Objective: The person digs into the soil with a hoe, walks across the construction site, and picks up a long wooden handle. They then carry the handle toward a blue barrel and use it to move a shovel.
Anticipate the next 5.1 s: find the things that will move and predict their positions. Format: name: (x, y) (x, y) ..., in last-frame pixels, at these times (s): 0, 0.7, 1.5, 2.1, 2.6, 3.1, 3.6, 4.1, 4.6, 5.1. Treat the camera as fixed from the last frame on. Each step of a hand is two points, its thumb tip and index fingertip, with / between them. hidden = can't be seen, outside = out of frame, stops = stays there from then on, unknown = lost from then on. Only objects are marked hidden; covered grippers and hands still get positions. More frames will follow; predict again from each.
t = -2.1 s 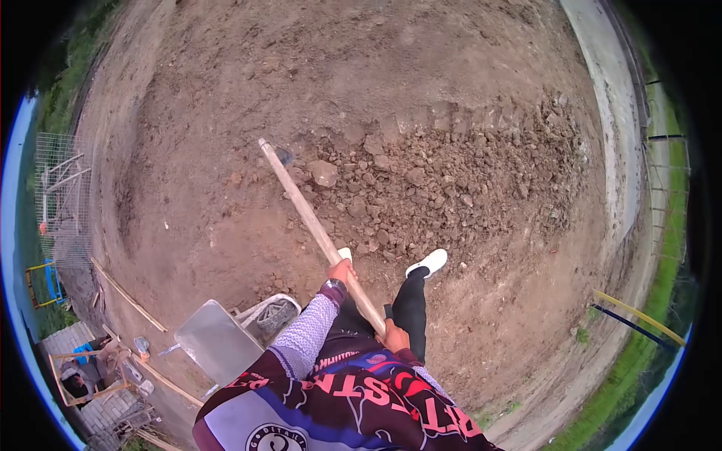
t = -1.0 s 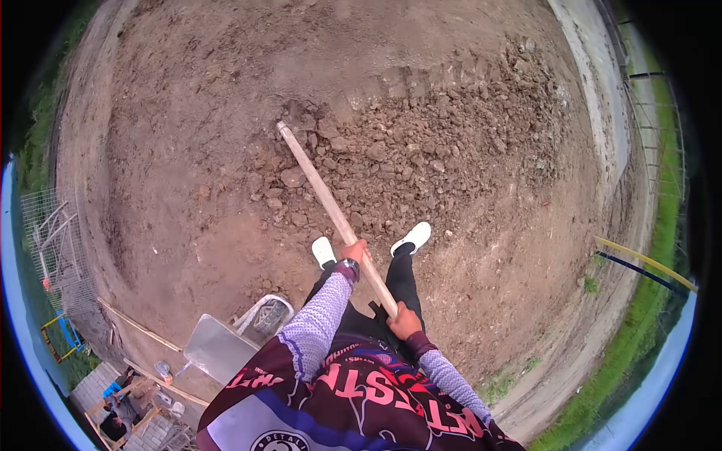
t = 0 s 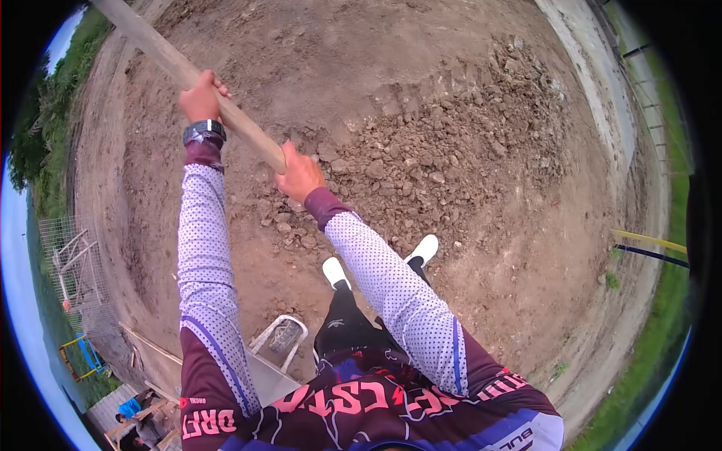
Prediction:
hoe with long wooden handle: (161, 53) (319, 194) (329, 191) (257, 201) (170, 76) (346, 251) (109, 94) (307, 196) (274, 218) (91, 80)
left hand: (212, 72)/(212, 77) (355, 241)/(356, 245) (351, 212)/(352, 217) (308, 235)/(310, 237) (209, 88)/(206, 93) (381, 279)/(381, 283) (165, 104)/(166, 110) (329, 215)/(328, 218) (321, 251)/(322, 253) (131, 77)/(132, 82)
right hand: (279, 172)/(286, 155) (370, 323)/(384, 308) (367, 285)/(376, 273) (358, 305)/(362, 287) (274, 178)/(280, 161) (406, 355)/(416, 343) (248, 200)/(252, 176) (348, 284)/(355, 273) (361, 317)/(368, 305) (204, 162)/(208, 144)

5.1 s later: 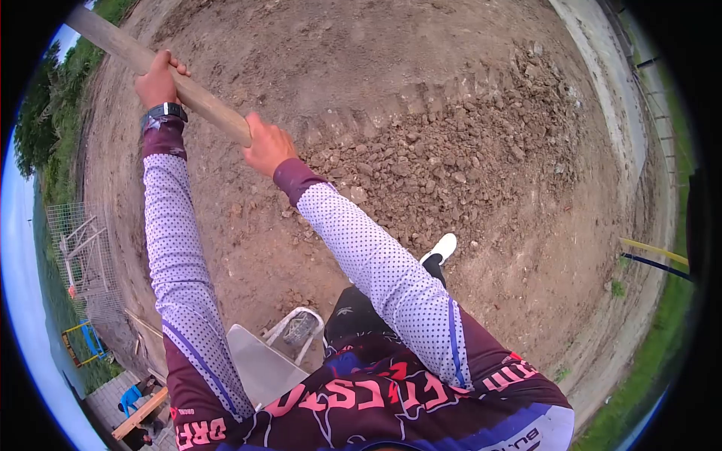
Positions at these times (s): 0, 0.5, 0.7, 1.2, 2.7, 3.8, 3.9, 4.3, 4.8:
hoe with long wooden handle: (128, 51) (362, 231) (347, 231) (161, 16) outside (119, 78) (108, 69) (326, 210) (277, 197)
left hand: (172, 53)/(173, 58) (392, 260)/(393, 263) (376, 255)/(376, 258) (217, 24)/(217, 32) (312, 9)/(312, 16) (171, 77)/(171, 85) (148, 63)/(150, 70) (354, 231)/(355, 236) (337, 235)/(338, 237)
right hand: (249, 148)/(254, 129) (420, 328)/(428, 317) (402, 326)/(411, 315) (290, 156)/(300, 133) (345, 123)/(358, 108) (258, 189)/(265, 167) (231, 168)/(238, 145) (375, 296)/(384, 287) (379, 296)/(385, 282)

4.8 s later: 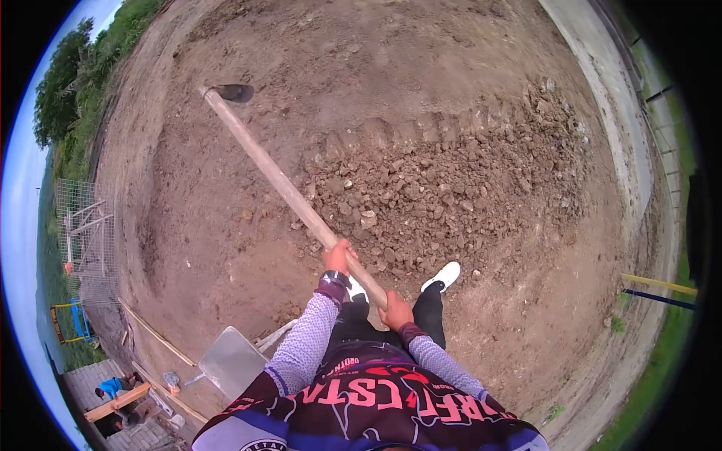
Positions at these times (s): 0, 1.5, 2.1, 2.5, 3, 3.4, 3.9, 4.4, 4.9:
hoe with long wooden handle: (293, 198) (162, 154) (293, 231) (289, 263) (98, 166) (295, 251) (256, 250) outside (440, 226)
left hand: (347, 241)/(347, 244) (217, 178)/(217, 179) (318, 246)/(319, 250) (330, 282)/(332, 285) (132, 165)/(135, 170) (324, 265)/(326, 269) (303, 266)/(304, 269) outside (448, 268)/(442, 271)
right hand: (380, 307)/(387, 294) (279, 247)/(279, 227) (339, 303)/(346, 292) (372, 334)/(377, 321) (197, 228)/(198, 212) (350, 316)/(357, 305) (358, 318)/(361, 303) (330, 101)/(342, 85) (436, 329)/(444, 327)

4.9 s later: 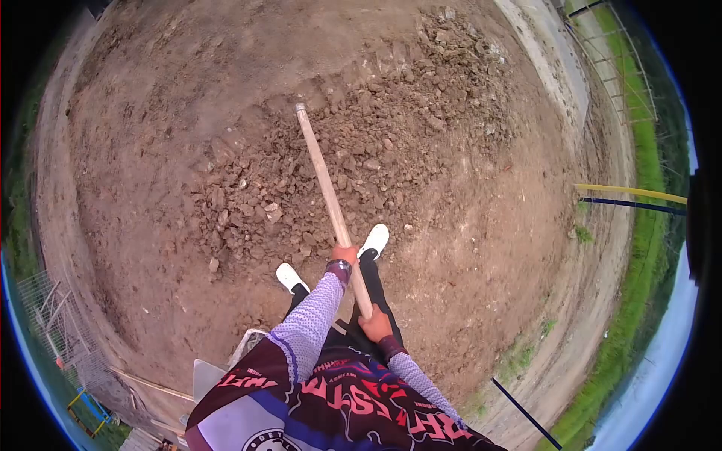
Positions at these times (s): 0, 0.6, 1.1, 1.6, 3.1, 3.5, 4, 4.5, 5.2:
hoe with long wooden handle: (332, 206) (137, 32) (259, 126) (267, 229) (119, 169) hidden (286, 235) (250, 257) (364, 281)
left hand: (355, 247)/(352, 251) (144, 49)/(132, 43) (279, 142)/(276, 144) (303, 258)/(304, 261) (171, 218)/(171, 219) (38, 100)/(42, 103) (312, 257)/(313, 263) (274, 262)/(274, 266) (392, 262)/(387, 262)
right hand: (359, 319)/(369, 312) (228, 198)/(240, 176) (303, 233)/(311, 224) (351, 331)/(359, 317) (250, 278)/(253, 264) (117, 172)/(121, 155) (346, 334)/(355, 322) (319, 331)/(324, 324) (419, 334)/(424, 328)

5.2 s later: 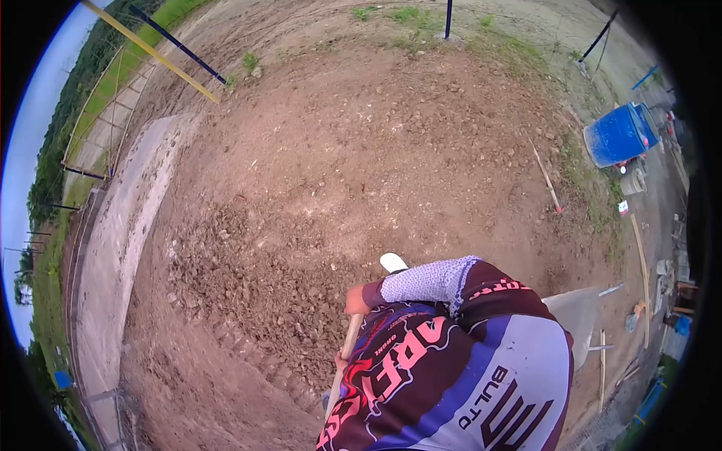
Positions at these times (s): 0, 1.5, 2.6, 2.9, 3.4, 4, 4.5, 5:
hoe with long wooden handle: (342, 366) (499, 329) (495, 324) (523, 331) hidden hidden hidden hidden
left hand: (326, 344)/(329, 344) (408, 172)/(407, 175) (538, 186)/(536, 187) (555, 191)/(553, 193) (573, 213)/(571, 214) (628, 230)/(626, 230) (624, 233)/(621, 233) (631, 236)/(629, 235)
right hand: (362, 312)/(355, 310) (481, 357)/(484, 364) (534, 376)/(537, 381) (554, 338)/(555, 343) (610, 298)/(609, 300) (608, 292)/(605, 293) (621, 301)/(620, 301) (623, 296)/(621, 297)

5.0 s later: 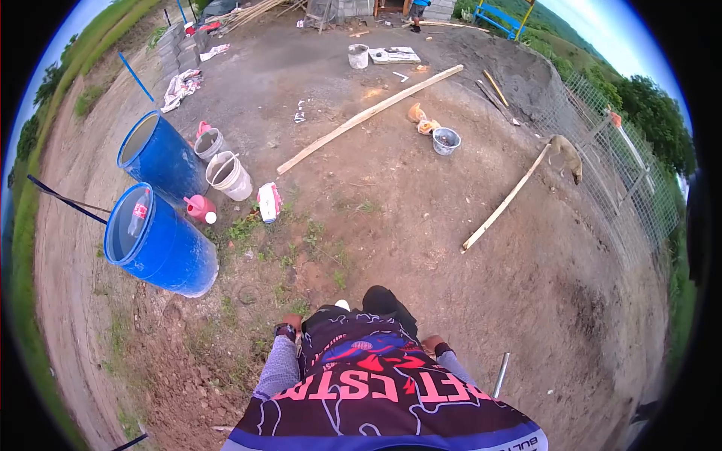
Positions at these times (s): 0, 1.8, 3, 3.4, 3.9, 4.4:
left hand: (301, 324)/(299, 323) (309, 123)/(308, 126) (303, 38)/(302, 40) (287, 49)/(287, 51) (284, 60)/(283, 63) (287, 43)/(288, 44)
right hand: (421, 349)/(422, 347) (386, 104)/(386, 106) (349, 92)/(348, 94) (348, 58)/(347, 61) (330, 55)/(332, 57) (336, 51)/(336, 54)

